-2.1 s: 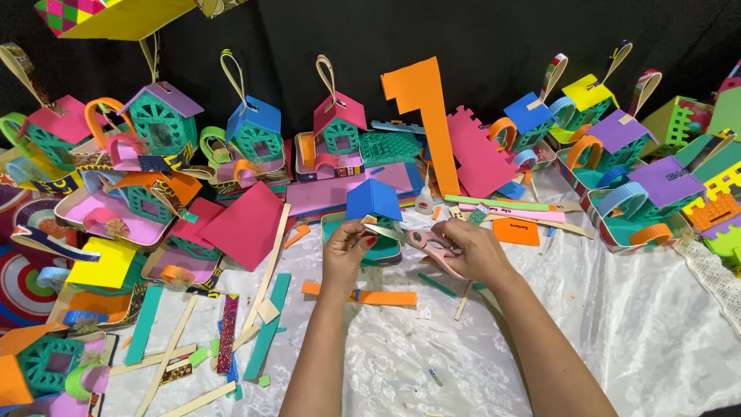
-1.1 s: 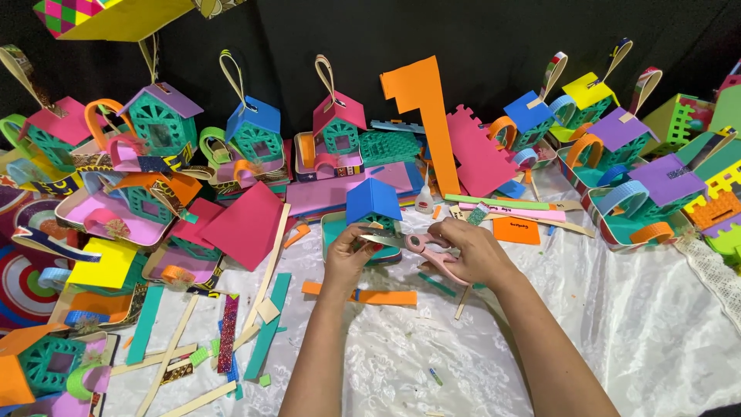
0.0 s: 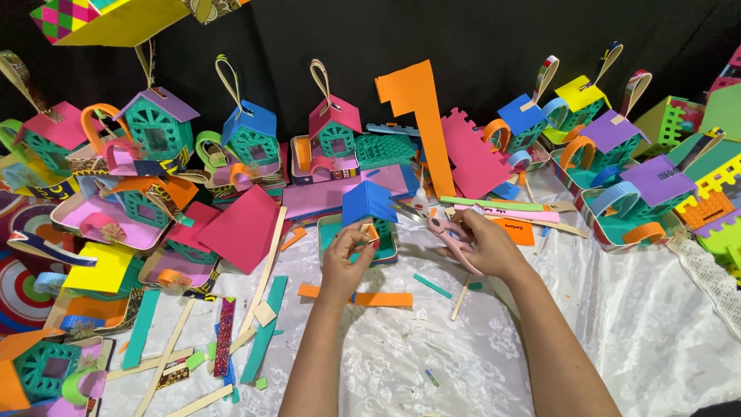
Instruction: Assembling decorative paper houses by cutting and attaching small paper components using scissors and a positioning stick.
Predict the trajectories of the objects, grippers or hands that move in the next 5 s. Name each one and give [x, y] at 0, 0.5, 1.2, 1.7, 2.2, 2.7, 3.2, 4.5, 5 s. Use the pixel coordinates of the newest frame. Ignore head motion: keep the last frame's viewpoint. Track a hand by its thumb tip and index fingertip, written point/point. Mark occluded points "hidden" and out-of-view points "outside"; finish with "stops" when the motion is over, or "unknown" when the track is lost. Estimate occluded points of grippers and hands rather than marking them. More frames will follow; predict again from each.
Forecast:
pink-handled scissors: [445, 232] [449, 234] [451, 246] [477, 243] stops
small folded orange paper piece: [369, 233] [374, 238] [391, 252] [397, 247] [404, 246] [405, 256] stops
left hand: [372, 244]/[369, 242] [378, 249]/[379, 243] [385, 259]/[391, 243] [388, 257]/[394, 237] [397, 259]/[397, 232] [400, 271]/[410, 252] [396, 267]/[402, 262] [396, 267]/[402, 255] [400, 267]/[402, 255]
right hand: [441, 253]/[453, 224] [449, 258]/[459, 230] [457, 256]/[462, 230] [409, 249]/[403, 238] [416, 251]/[410, 235] [426, 254]/[421, 246] [417, 253]/[412, 244] [421, 260]/[412, 248] [416, 258]/[407, 251]

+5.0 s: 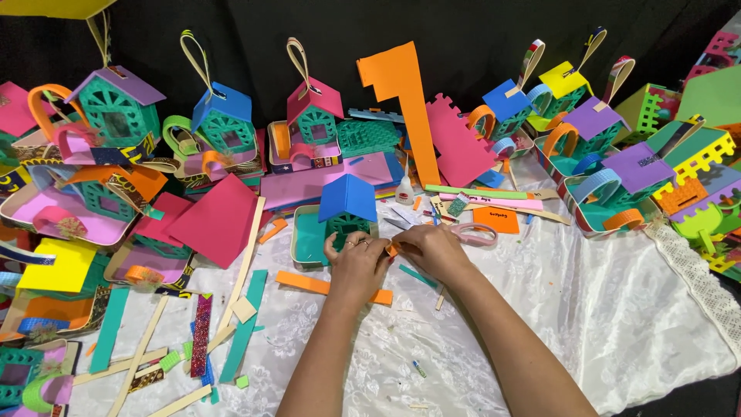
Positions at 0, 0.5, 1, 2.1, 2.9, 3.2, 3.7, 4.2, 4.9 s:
pink-handled scissors: [459, 234] [459, 234] [437, 237] [411, 229] [410, 229] [407, 228] [407, 228] [429, 217] [431, 224]
small folded orange paper piece: [391, 249] [397, 245] [389, 242] [364, 219] [363, 220] [361, 219] [362, 219] [360, 219] [364, 228]
left hand: [385, 258]/[387, 246] [394, 257]/[392, 233] [390, 256]/[389, 229] [362, 229]/[351, 207] [361, 229]/[352, 211] [359, 227]/[351, 209] [360, 228]/[352, 209] [366, 234]/[358, 211] [361, 244]/[361, 222]
right hand: [401, 249]/[393, 242] [405, 242]/[398, 240] [460, 254]/[463, 234] [410, 266]/[412, 217] [407, 265]/[410, 215] [403, 263]/[408, 216] [402, 262]/[408, 217] [425, 240]/[436, 208] [443, 249]/[449, 222]

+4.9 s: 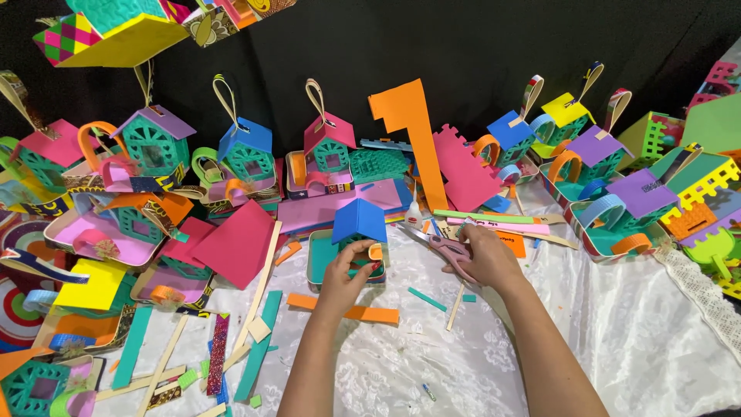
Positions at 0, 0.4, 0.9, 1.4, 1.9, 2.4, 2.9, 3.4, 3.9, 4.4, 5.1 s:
small folded orange paper piece: [375, 250] [392, 268] [400, 264] [407, 259] [411, 266] [411, 270] stops
left hand: [373, 265]/[372, 244] [385, 281]/[391, 257] [389, 283]/[396, 263] [387, 284]/[398, 275] [376, 273]/[386, 255] [363, 276]/[360, 277] [390, 279]/[401, 277] [393, 278]/[402, 272] [376, 272]/[374, 266] [320, 261]/[313, 252] [315, 249]/[309, 248]
right hand: [452, 270]/[458, 244] [461, 271]/[463, 250] [445, 255]/[442, 242] [421, 268]/[417, 262] [416, 275]/[409, 256] [420, 279]/[410, 262] [417, 277]/[409, 263] [414, 277]/[409, 262] [435, 261]/[438, 239] [441, 260]/[442, 240] [467, 237]/[468, 233]

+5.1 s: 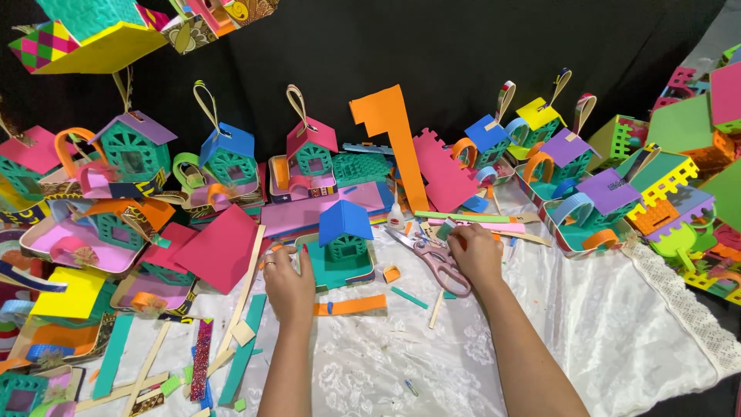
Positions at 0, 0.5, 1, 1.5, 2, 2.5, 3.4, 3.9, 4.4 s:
pink-handled scissors: [432, 256] [432, 256] [441, 261] [479, 271] stops
thin beige positioning stick: [437, 308] [437, 308] [437, 308] [427, 305] [424, 296] [435, 267] [394, 263] [373, 281] [375, 293]
long orange paper strip: [336, 308] [336, 308] [343, 302] [344, 295] [341, 295] [342, 294] [345, 289] [331, 292] [314, 294]
left hand: [300, 253]/[294, 252] [286, 256]/[276, 252] [340, 312]/[343, 295] [337, 304]/[343, 290] [333, 304]/[340, 290] [334, 304]/[341, 289] [343, 299]/[345, 282] [348, 298]/[354, 286] [369, 304]/[372, 291]
right hand: [450, 238]/[451, 235] [420, 263]/[421, 245] [444, 272]/[437, 257] [444, 303]/[438, 297] [440, 281]/[436, 289] [426, 259]/[422, 265] [413, 263]/[406, 259] [394, 280]/[386, 276] [380, 284]/[377, 280]

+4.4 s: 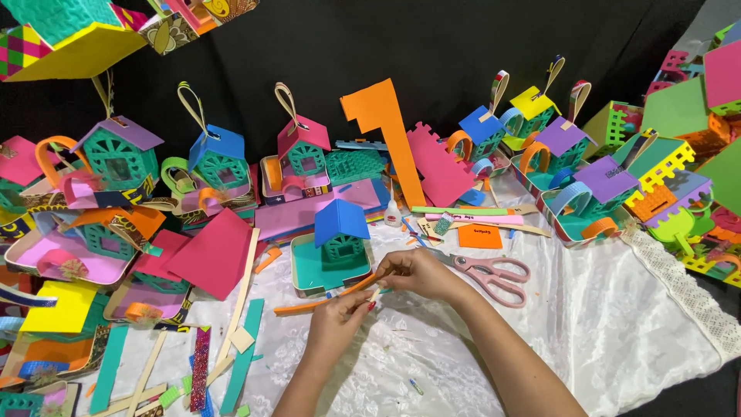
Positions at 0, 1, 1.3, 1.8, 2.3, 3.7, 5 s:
pink-handled scissors: [477, 270] [477, 270] [477, 270] [477, 270] [435, 267] [441, 217] [433, 262]
thin beige positioning stick: [375, 297] [360, 303] [365, 302] [364, 301] [354, 302] [361, 295] [351, 294]
pink paper strip with lettering: [476, 219] [476, 219] [476, 219] [476, 219] [476, 219] [476, 219] [505, 215]
left hand: [369, 305]/[372, 291] [357, 301]/[356, 292] [362, 304]/[361, 292] [363, 305]/[362, 293] [351, 299]/[352, 294] [361, 303]/[355, 301] [351, 298]/[351, 290]
right hand: [380, 284]/[377, 280] [406, 261]/[412, 252] [441, 235]/[443, 226] [447, 250]/[451, 247] [449, 278]/[457, 265] [441, 225]/[453, 206] [466, 228]/[464, 214]

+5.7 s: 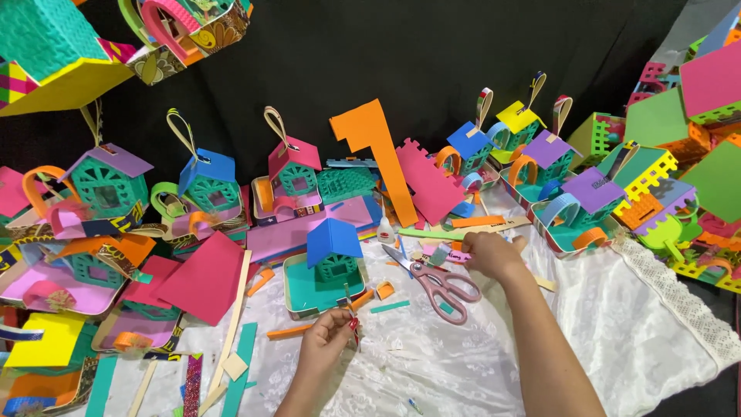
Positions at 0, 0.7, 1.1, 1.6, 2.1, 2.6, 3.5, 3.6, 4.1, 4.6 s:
thin beige positioning stick: [352, 316] [351, 316] [352, 316] [352, 317] [352, 317] [352, 318] [352, 317] [353, 317] [352, 318] [337, 310]
light green paper strip: [434, 234] [441, 236] [442, 224] [444, 221] [424, 239] [424, 239] hidden hidden hidden hidden
wide beige paper strip: [492, 229] [514, 232] [517, 251] [489, 251] [472, 246] stops
left hand: [355, 325]/[355, 316] [355, 325]/[356, 315] [353, 325]/[356, 316] [352, 326]/[354, 316] [352, 328]/[355, 317] [352, 327]/[354, 317] [351, 326]/[354, 318] [352, 327]/[355, 318] [353, 322]/[353, 316] [338, 319]/[338, 307]
right hand: [469, 262]/[466, 254] [471, 243]/[459, 235] [465, 235]/[468, 240] [455, 235]/[465, 227] [469, 267]/[461, 263] [452, 270]/[442, 251] [475, 235]/[479, 231] [480, 234]/[483, 234] [499, 215]/[501, 220] [434, 206]/[430, 204]

